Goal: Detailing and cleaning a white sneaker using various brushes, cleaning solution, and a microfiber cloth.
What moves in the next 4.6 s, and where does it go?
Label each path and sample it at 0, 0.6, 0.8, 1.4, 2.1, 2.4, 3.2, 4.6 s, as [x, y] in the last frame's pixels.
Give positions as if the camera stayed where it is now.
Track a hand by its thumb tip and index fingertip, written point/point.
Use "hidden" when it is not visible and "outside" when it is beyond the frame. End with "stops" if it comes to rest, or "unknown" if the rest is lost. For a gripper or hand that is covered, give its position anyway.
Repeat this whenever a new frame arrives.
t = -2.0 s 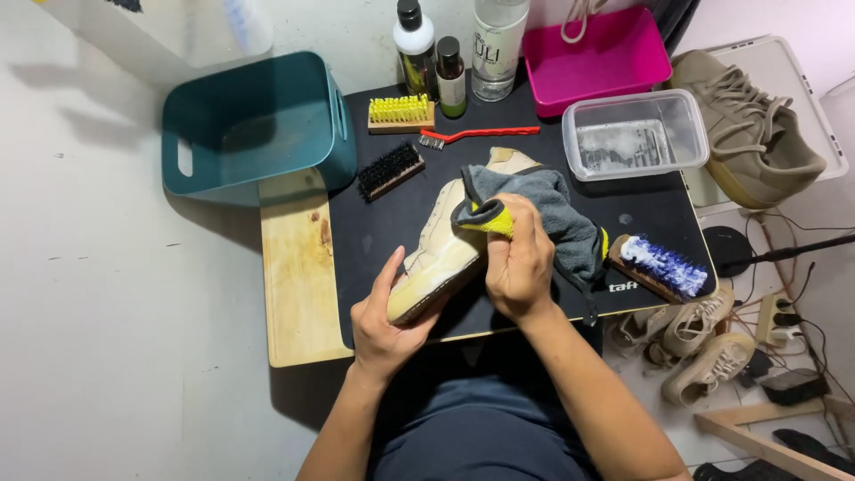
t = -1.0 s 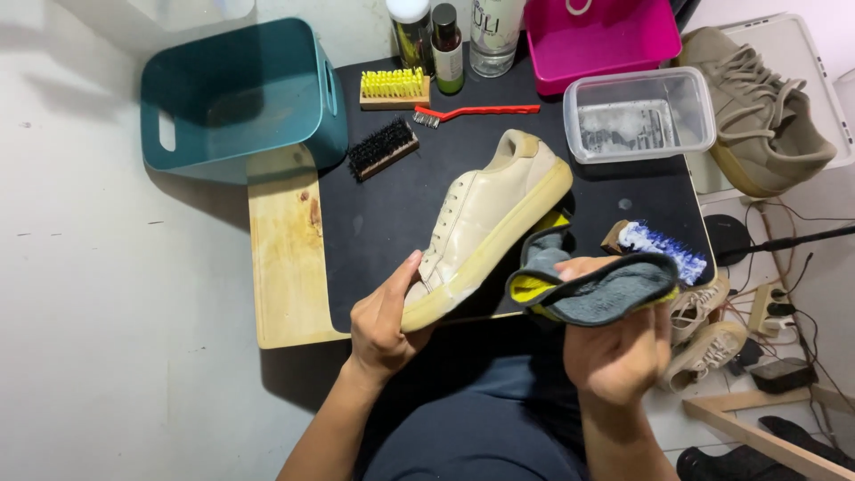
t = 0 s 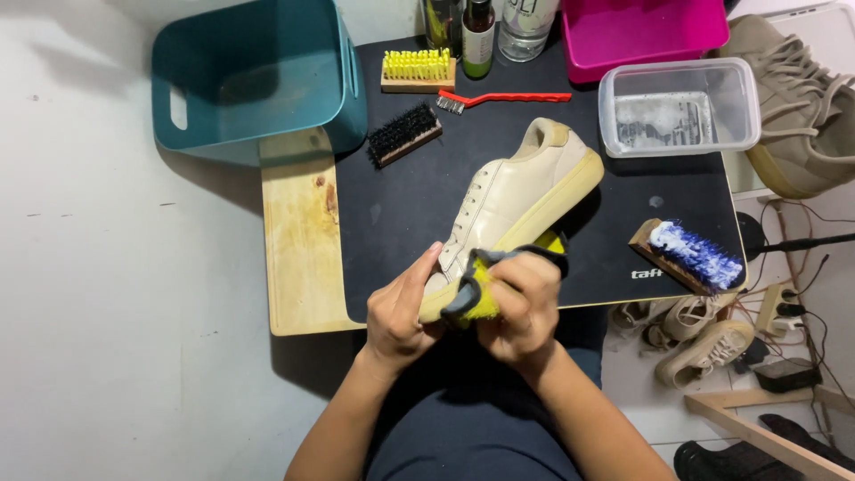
cream-white leather sneaker: [513, 211] [503, 212] [511, 217] [533, 236] [540, 246] [539, 241] [520, 224] [445, 219]
grey and yellow microfiber cloth: [494, 281] [519, 251] [514, 281] [577, 264] [515, 336] [561, 278] [518, 314] [538, 289]
left hand: [446, 293]/[439, 246] [456, 297]/[434, 248] [461, 303]/[441, 252] [449, 289]/[459, 274] [463, 288]/[476, 276] [465, 290]/[481, 270] [448, 284]/[438, 241] outside/[645, 459]
right hand: [476, 293]/[483, 289] [517, 251]/[521, 222] [490, 274]/[506, 260] [593, 236]/[595, 234] [525, 336]/[507, 314] [566, 258]/[563, 258] [497, 342]/[491, 327] [568, 257]/[572, 264]

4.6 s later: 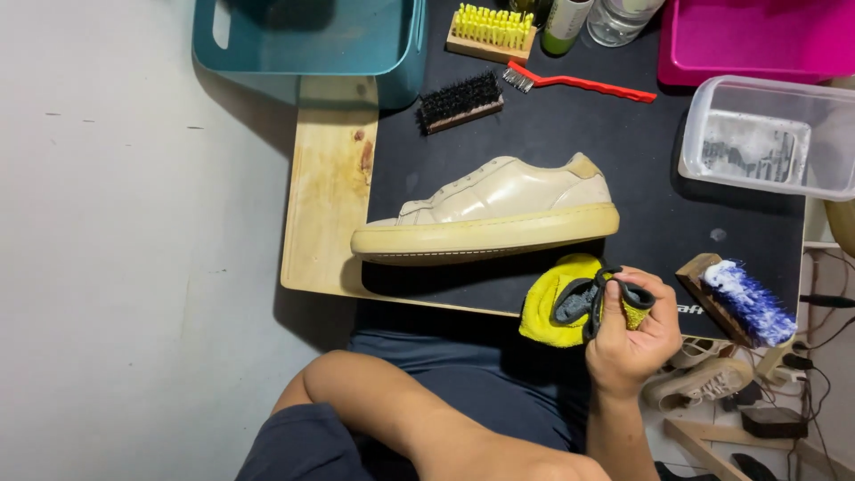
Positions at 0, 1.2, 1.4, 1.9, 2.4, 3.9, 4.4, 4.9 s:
cream-white leather sneaker: [492, 208] [492, 208] [492, 208] [531, 217] [505, 236] [523, 250] [506, 233] [510, 231]
grey and yellow microfiber cloth: [577, 302] [577, 300] [575, 300] [567, 297] [560, 295] [545, 137] stops
left hand: outside outside [580, 350]/[572, 287] [538, 262]/[555, 176] [504, 290]/[501, 219] [521, 305]/[567, 205] [421, 261]/[418, 244] [497, 267]/[495, 267]
right hand: [618, 276]/[621, 284] [614, 280]/[621, 284] [614, 281]/[618, 281] [610, 278]/[620, 284] [609, 283]/[613, 285] [582, 308]/[643, 234] [598, 284]/[639, 229] [596, 281]/[634, 227]

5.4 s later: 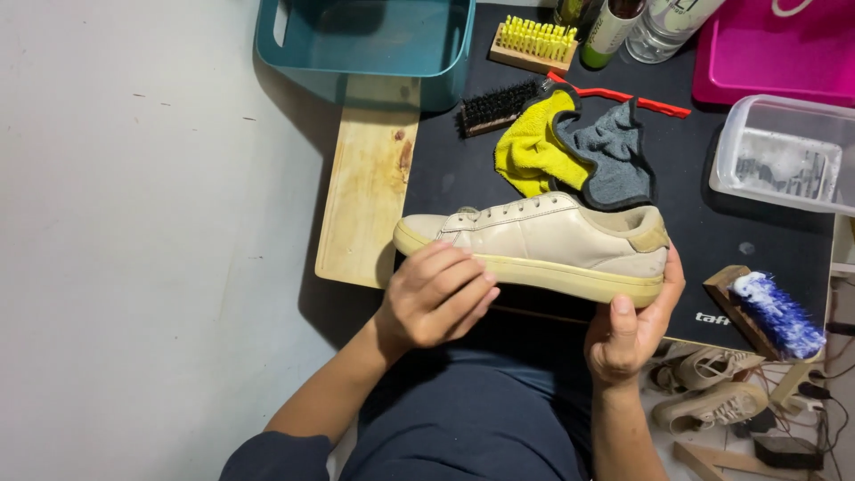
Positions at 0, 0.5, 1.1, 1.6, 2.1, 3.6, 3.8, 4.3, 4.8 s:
cream-white leather sneaker: [534, 247] [537, 255] [539, 248] [537, 260] [567, 266] [534, 244] [532, 248] [523, 256] [514, 246]
wooden brush with blue and white bristles: [765, 314] [765, 314] [765, 314] [765, 314] [765, 314] [753, 304] [707, 299] [663, 272] [570, 294]
left hand: [497, 291]/[494, 279] [450, 273]/[431, 265] [560, 323]/[553, 298] [531, 368]/[539, 350] [566, 320]/[625, 249] [552, 296]/[591, 217] [558, 296]/[579, 230] [547, 287]/[547, 251] [541, 281]/[539, 251]
right hand: [618, 297]/[665, 241] [619, 306]/[669, 245] [629, 307]/[676, 254] [620, 320]/[675, 262] [620, 317]/[677, 257] [823, 327]/[813, 278] [799, 304]/[744, 270] [669, 278]/[672, 253] [575, 302]/[585, 284]

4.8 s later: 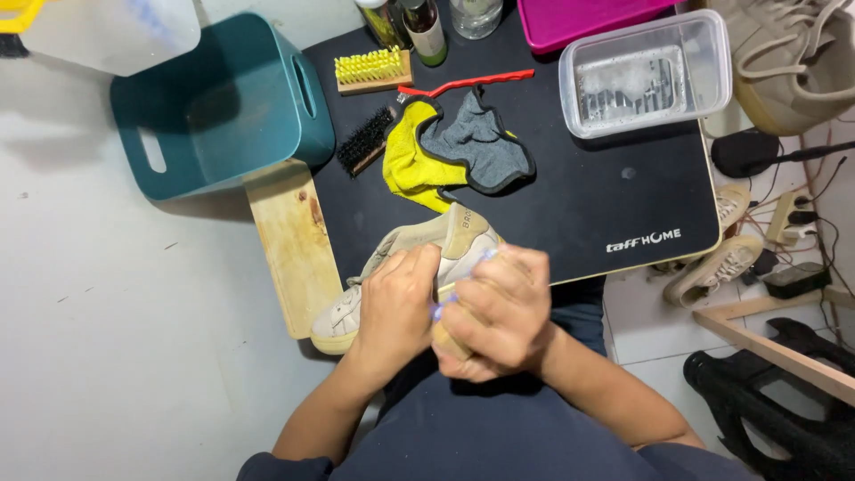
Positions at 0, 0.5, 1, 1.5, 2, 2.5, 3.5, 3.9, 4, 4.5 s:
cream-white leather sneaker: [414, 274] [411, 270] [405, 267] [404, 263] [405, 273] [404, 271] [394, 283] [387, 295] [389, 301] [378, 310]
wooden brush with blue and white bristles: [462, 305] [514, 256] [495, 270] [457, 275] [510, 253] [473, 278] [481, 278] [464, 310] [465, 267] [453, 284]
left hand: [450, 291]/[434, 272] [448, 294]/[429, 276] [448, 293]/[421, 282] [434, 294]/[412, 284] [445, 295]/[415, 287] [426, 293]/[410, 289] [431, 315]/[388, 314] [394, 326]/[366, 329] [393, 331]/[365, 337] [384, 340]/[348, 345]
right hand: [444, 332]/[458, 304] [485, 270]/[498, 245] [466, 300]/[477, 272] [428, 339]/[446, 304] [483, 267]/[488, 248] [429, 323]/[441, 307] [456, 305]/[455, 290] [433, 345]/[434, 325] [451, 275]/[445, 274] [440, 289]/[435, 287]

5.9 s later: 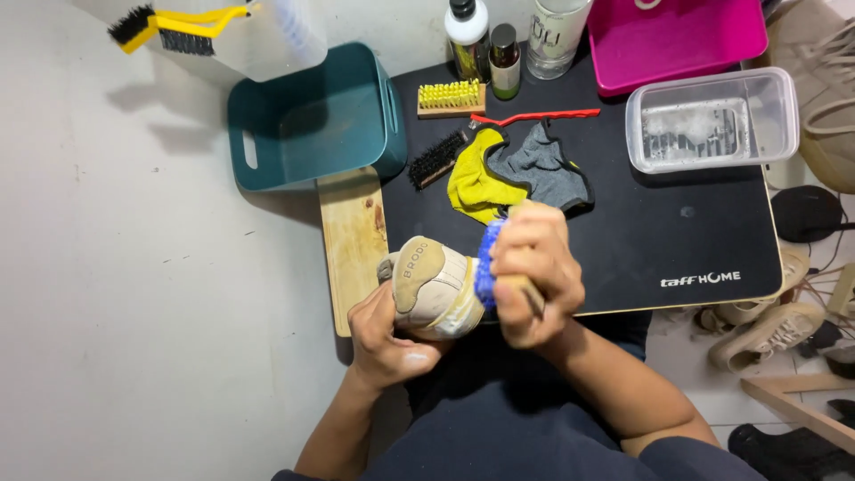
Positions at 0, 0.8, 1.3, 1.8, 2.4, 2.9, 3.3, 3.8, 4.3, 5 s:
cream-white leather sneaker: [427, 289] [432, 271] [435, 269] [440, 264] [444, 273] [457, 272] [452, 262] [458, 263] [461, 259] [454, 262]
wooden brush with blue and white bristles: [508, 267] [478, 304] [478, 307] [475, 305] [538, 262] [561, 225] [755, 86] [704, 126] [726, 109] [802, 84]
left hand: [432, 321]/[412, 313] [436, 311]/[414, 296] [437, 310]/[416, 304] [453, 316]/[424, 297] [466, 300]/[434, 305] [463, 302]/[434, 302] [462, 295]/[427, 289] [465, 297]/[432, 293] [471, 291]/[436, 287] [471, 291]/[433, 284]
right hand: [492, 297]/[486, 285] [430, 375]/[439, 351] [437, 374]/[448, 356] [444, 358]/[448, 356] [488, 290]/[495, 283] [574, 187]/[553, 212] [747, 100]/[780, 58] [701, 138]/[698, 106] [724, 135]/[729, 94] outside/[836, 30]

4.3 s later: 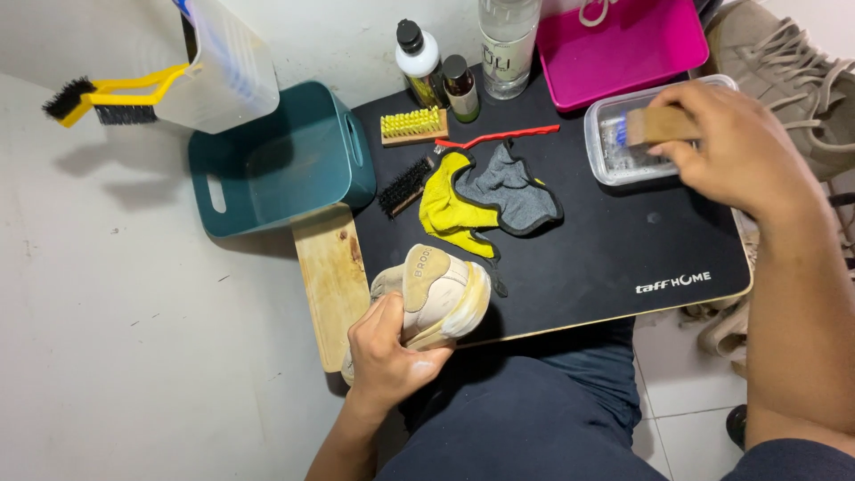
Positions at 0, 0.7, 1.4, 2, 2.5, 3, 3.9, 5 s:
cream-white leather sneaker: [425, 297] [418, 300] [414, 304] [409, 306] [411, 304] [411, 296] [411, 296] [406, 302]
wooden brush with blue and white bristles: [660, 126] [723, 101] [483, 304] [481, 295] [477, 301] [482, 293] [491, 299] [477, 300]
left hand: [439, 327]/[402, 329] [438, 327]/[398, 326] [439, 324]/[401, 334] [449, 323]/[416, 332] [447, 319]/[418, 329] [433, 320]/[413, 332] [447, 329]/[416, 340] [417, 344]/[392, 342]
right hand: [661, 150]/[661, 110] [782, 84]/[746, 48] [455, 336]/[465, 306] [443, 316]/[458, 302] [427, 356]/[436, 336] [435, 349]/[447, 333] [452, 329]/[468, 313] [458, 356]/[457, 321]

